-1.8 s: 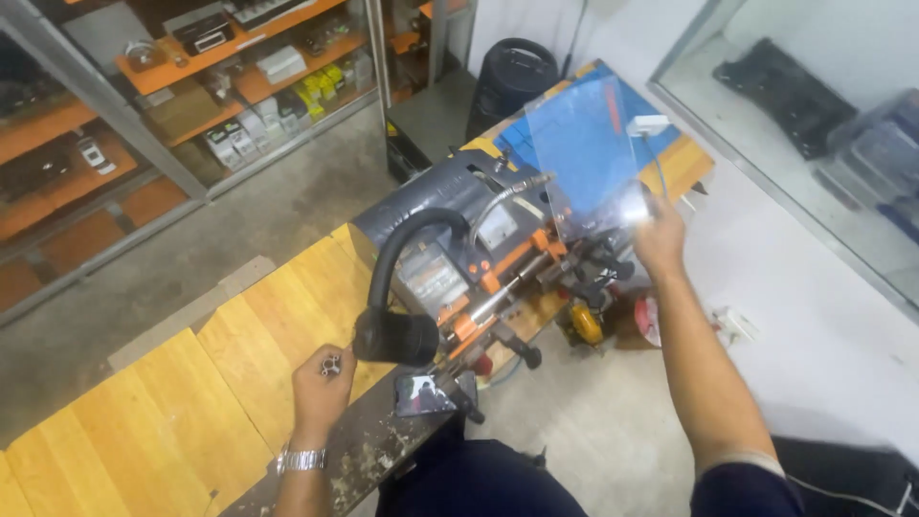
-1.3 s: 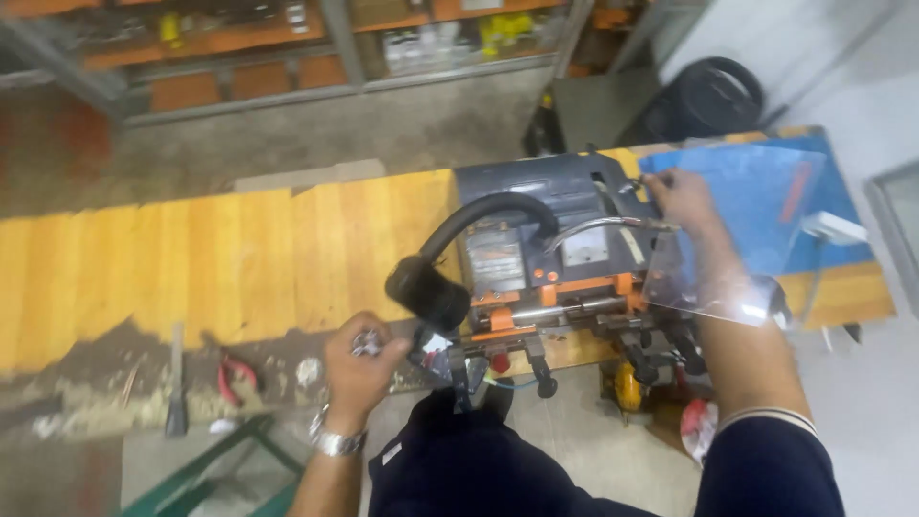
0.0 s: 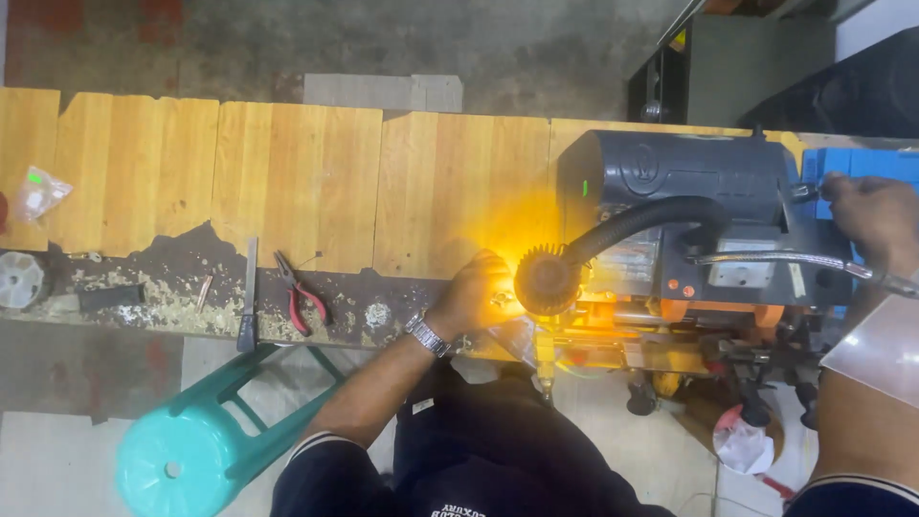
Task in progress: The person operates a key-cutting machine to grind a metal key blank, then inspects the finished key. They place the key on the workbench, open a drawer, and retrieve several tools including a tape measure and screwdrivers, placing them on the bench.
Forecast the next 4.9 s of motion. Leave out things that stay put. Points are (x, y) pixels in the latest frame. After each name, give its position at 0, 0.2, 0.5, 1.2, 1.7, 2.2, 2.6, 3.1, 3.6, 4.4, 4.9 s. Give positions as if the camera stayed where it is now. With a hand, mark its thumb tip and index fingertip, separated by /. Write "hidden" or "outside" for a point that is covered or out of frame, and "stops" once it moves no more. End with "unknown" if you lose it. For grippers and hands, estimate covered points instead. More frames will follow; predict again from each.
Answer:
small metal lock cylinder: (500, 300) (504, 301) (508, 303) (504, 306) (502, 306) (511, 301) (523, 280) (512, 278) (506, 283) (498, 289) (479, 300)
black gooseneck lamp: (547, 281) (547, 281) (547, 281) (547, 281) (550, 297) (565, 269) (569, 255) (546, 258) stops
left hand: (526, 310)/(526, 282) (534, 311)/(529, 289) (534, 314)/(532, 289) (531, 312)/(514, 307) (523, 323)/(516, 300) (531, 324)/(528, 290) (547, 280)/(536, 266) (533, 266)/(528, 262) (534, 275)/(525, 270) (523, 309)/(522, 238) (519, 305)/(506, 303)
right hand: (830, 174)/(830, 199) (841, 176)/(833, 195) (882, 168)/(869, 201) (718, 449)/(802, 433) (497, 312)/(540, 258) (526, 256)/(569, 232) (529, 237)/(565, 214) (503, 241)/(541, 220) (541, 259)/(563, 202) (515, 348)/(514, 347) (522, 327)/(534, 318)

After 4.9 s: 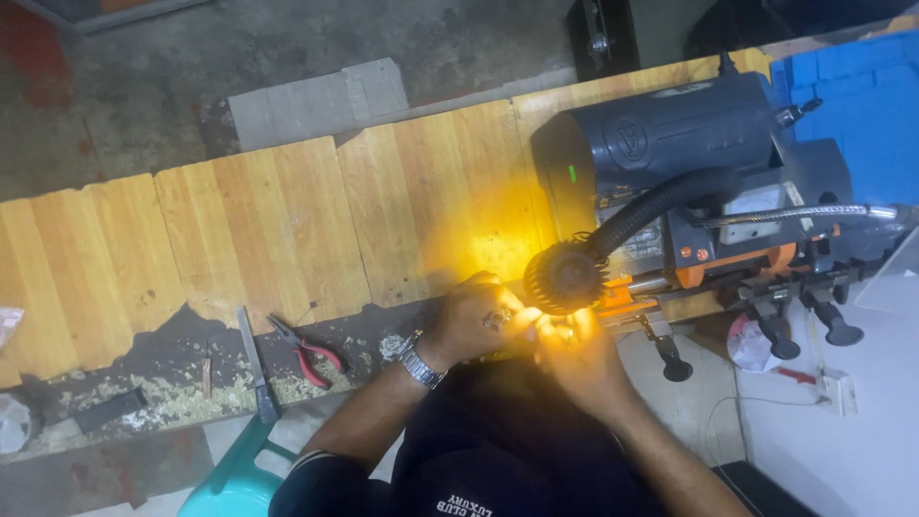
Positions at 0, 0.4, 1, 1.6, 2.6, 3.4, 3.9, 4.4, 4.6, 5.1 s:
small metal lock cylinder: (497, 319) (506, 332) (421, 266) (428, 301) (475, 293) hidden hidden (468, 311) (479, 336) (483, 345)
black gooseneck lamp: (564, 277) (564, 277) (564, 277) (539, 272) (584, 318) stops
left hand: (539, 314)/(525, 315) (508, 316)/(494, 304) (457, 256)/(441, 270) (471, 294)/(446, 308) (501, 288)/(487, 284) (494, 299)/(479, 301) (484, 307)/(485, 303) (502, 313)/(470, 322) (522, 335)/(500, 332) (525, 331)/(490, 344)
right hand: (543, 327)/(552, 313) (496, 293)/(504, 271) (581, 354)/(545, 330) (568, 277)/(535, 249) (584, 499)/(606, 466) (495, 344)/(482, 326) (491, 340)/(477, 329) (503, 315)/(490, 307) (520, 315)/(508, 309) (515, 316)/(502, 313)

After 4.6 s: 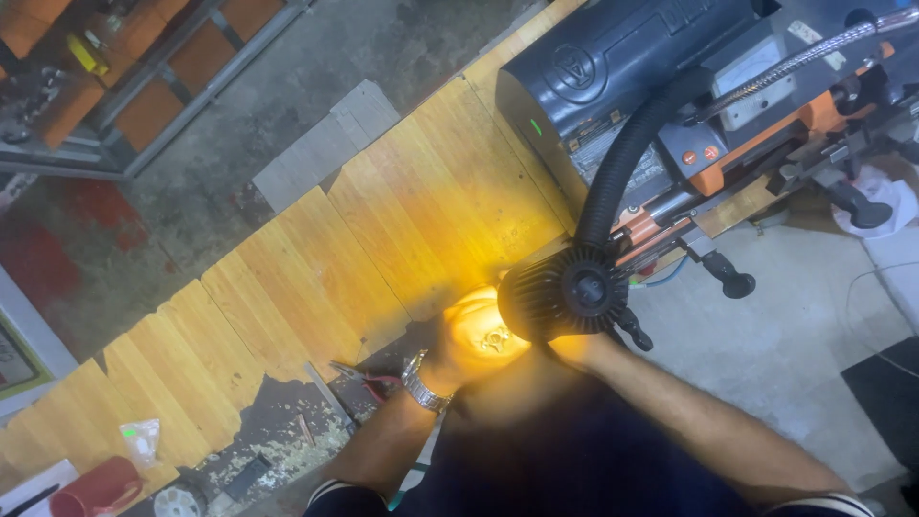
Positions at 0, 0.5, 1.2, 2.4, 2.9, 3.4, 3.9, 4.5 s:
left hand: (536, 323)/(515, 327) (534, 320)/(507, 343) (516, 316)/(500, 335) (504, 333)/(497, 315) (510, 340)/(499, 322) (508, 333)/(498, 319) (513, 318)/(510, 305) (517, 311)/(513, 311)
right hand: (557, 288)/(544, 285) (554, 290)/(542, 291) (554, 289)/(541, 296) (460, 277)/(445, 299) (471, 288)/(463, 310) (466, 283)/(462, 313) (493, 284)/(475, 288) (509, 287)/(490, 287)

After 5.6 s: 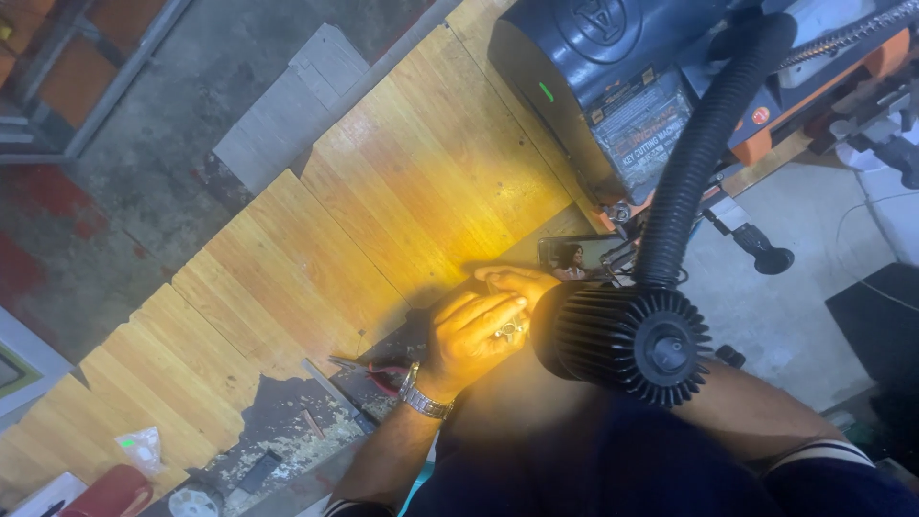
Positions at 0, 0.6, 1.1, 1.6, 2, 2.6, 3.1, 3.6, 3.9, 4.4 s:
small metal lock cylinder: (508, 330) (506, 329) (505, 327) (507, 330) (507, 336) (508, 336) (507, 333) (501, 328) (484, 344) (481, 344)
left hand: (528, 316)/(525, 300) (520, 315)/(517, 300) (519, 315)/(515, 298) (520, 318)/(518, 304) (518, 319)/(521, 305) (519, 320)/(522, 307) (520, 321)/(518, 307) (513, 318)/(511, 305) (495, 332)/(485, 320) (492, 335)/(483, 324)
right hand: (497, 272)/(479, 268) (486, 274)/(465, 270) (493, 279)/(476, 274) (497, 284)/(479, 276) (495, 285)/(475, 278) (495, 282)/(472, 274) (495, 279)/(474, 270) (499, 261)/(489, 250) (497, 274)/(476, 265) (519, 308)/(508, 289)

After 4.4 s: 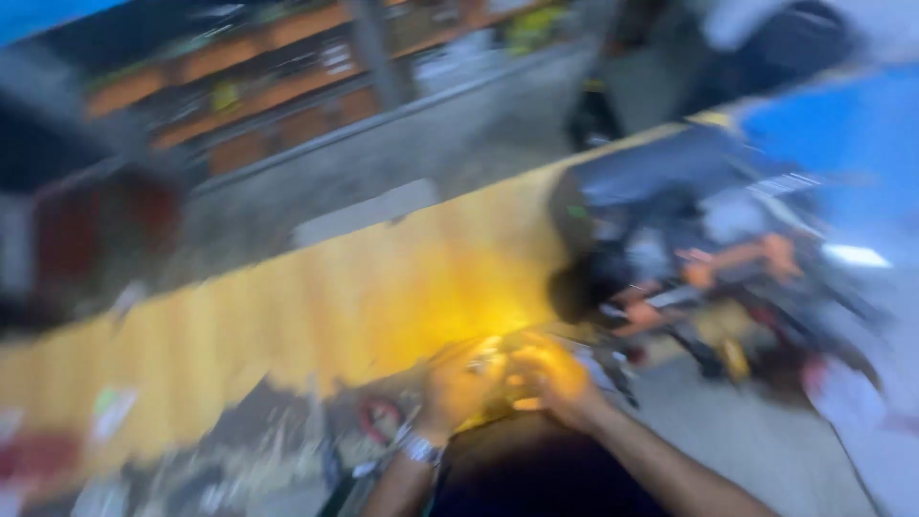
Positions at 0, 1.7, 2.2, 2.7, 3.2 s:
small metal lock cylinder: (485, 359) (505, 407) (507, 403) (474, 427) outside
left hand: (495, 355)/(492, 342) (561, 444)/(540, 430) (555, 466)/(531, 454) outside outside
right hand: (519, 356)/(513, 343) (722, 139)/(720, 130) unknown

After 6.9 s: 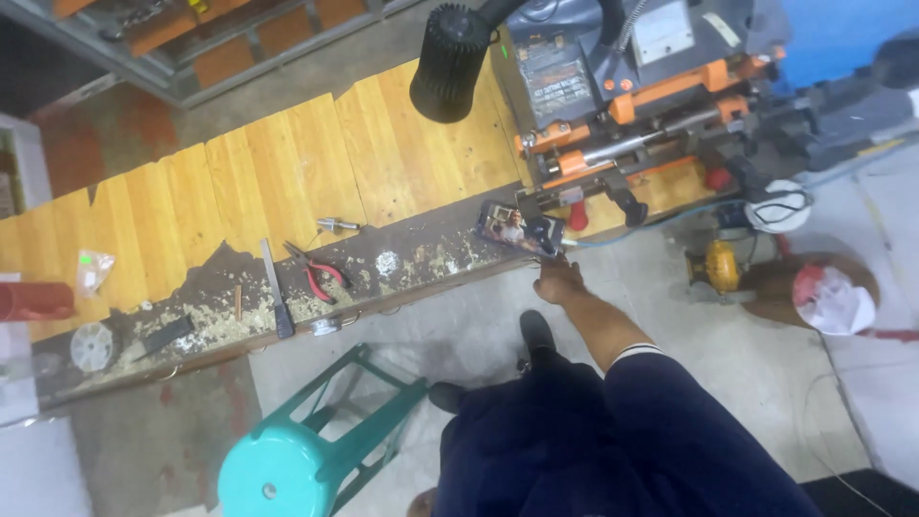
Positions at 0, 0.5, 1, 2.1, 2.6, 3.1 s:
wooden drawer: (524, 266) (545, 236) (620, 244) (697, 242) stops
blue charging cable: (696, 210) (696, 210) (696, 210) (738, 247) (802, 192) (779, 170)
right hand: (537, 280)/(542, 260) (544, 282)/(550, 271) (563, 291)/(560, 275) (694, 272)/(693, 272) (724, 222)/(722, 228) (711, 193)/(705, 201)

